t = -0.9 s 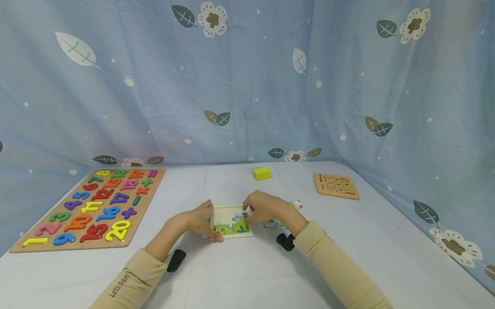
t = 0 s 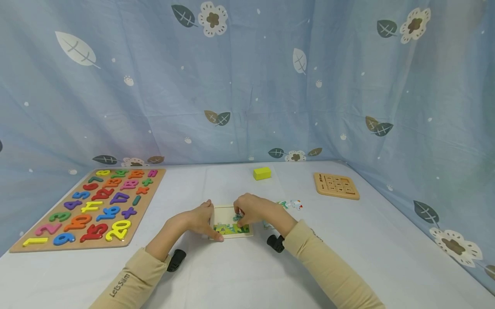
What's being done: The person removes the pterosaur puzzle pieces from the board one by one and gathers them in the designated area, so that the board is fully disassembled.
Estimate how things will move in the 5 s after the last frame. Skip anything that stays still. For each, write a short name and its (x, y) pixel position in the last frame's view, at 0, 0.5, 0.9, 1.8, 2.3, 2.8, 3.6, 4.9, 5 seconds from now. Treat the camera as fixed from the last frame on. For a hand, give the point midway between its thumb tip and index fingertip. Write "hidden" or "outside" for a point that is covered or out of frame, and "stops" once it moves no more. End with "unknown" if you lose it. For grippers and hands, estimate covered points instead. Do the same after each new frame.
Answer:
white and blue jigsaw piece with red spot: (239, 217) (239, 217) (239, 215) (250, 212) (268, 210) (284, 212) (301, 217) (303, 222) (303, 222)
right hand: (235, 224) (235, 224) (234, 224) (247, 221) (265, 219) (281, 219) (298, 223) (287, 221) (284, 222)

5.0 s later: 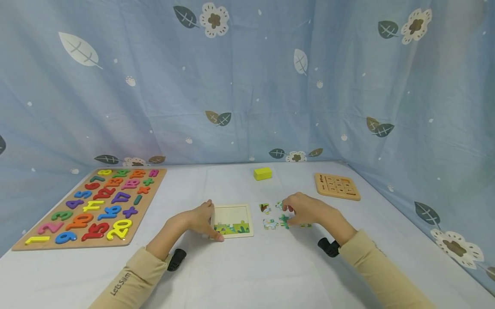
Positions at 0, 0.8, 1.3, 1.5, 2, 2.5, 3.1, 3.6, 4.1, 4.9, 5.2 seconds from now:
green and purple corner jigsaw piece: (221, 229) (221, 229) (221, 229) (221, 229) (219, 228) (220, 228) (220, 227) (219, 228) (219, 228) (230, 225) (240, 225)
right hand: (284, 222) (257, 225) (233, 230) (224, 233) (218, 235) (219, 235) (217, 237) (215, 239) (217, 238) (232, 230) (239, 232)

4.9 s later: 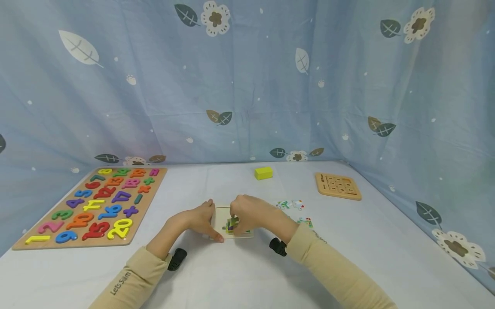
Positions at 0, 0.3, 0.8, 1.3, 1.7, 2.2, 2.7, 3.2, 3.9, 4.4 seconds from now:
green and purple corner jigsaw piece: (231, 225) (241, 225) (255, 229) (266, 236) (274, 237) stops
right hand: (233, 230) (240, 231) (254, 235) (267, 242) (277, 246) (278, 244) (254, 232) (235, 232) (230, 233) (229, 232)

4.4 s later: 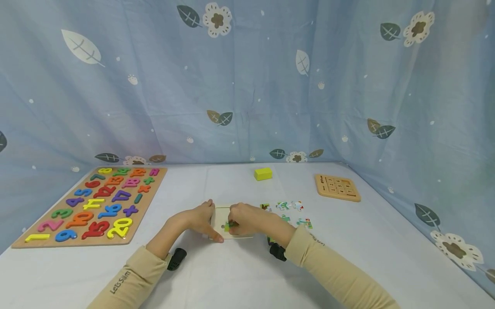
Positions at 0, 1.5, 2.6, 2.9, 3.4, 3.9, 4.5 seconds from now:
green and blue edge jigsaw piece: (230, 227) (238, 226) (257, 232) (265, 233) (278, 232) (288, 234) (293, 236)
right hand: (229, 232) (236, 230) (254, 236) (262, 238) (276, 240) (287, 241) (291, 243)

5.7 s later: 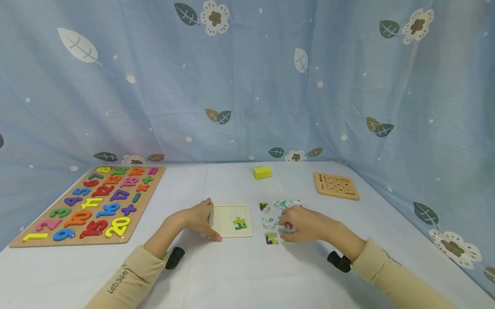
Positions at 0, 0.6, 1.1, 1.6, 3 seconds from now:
right hand: (281, 237) (257, 229) (244, 225) (240, 226) (236, 230)

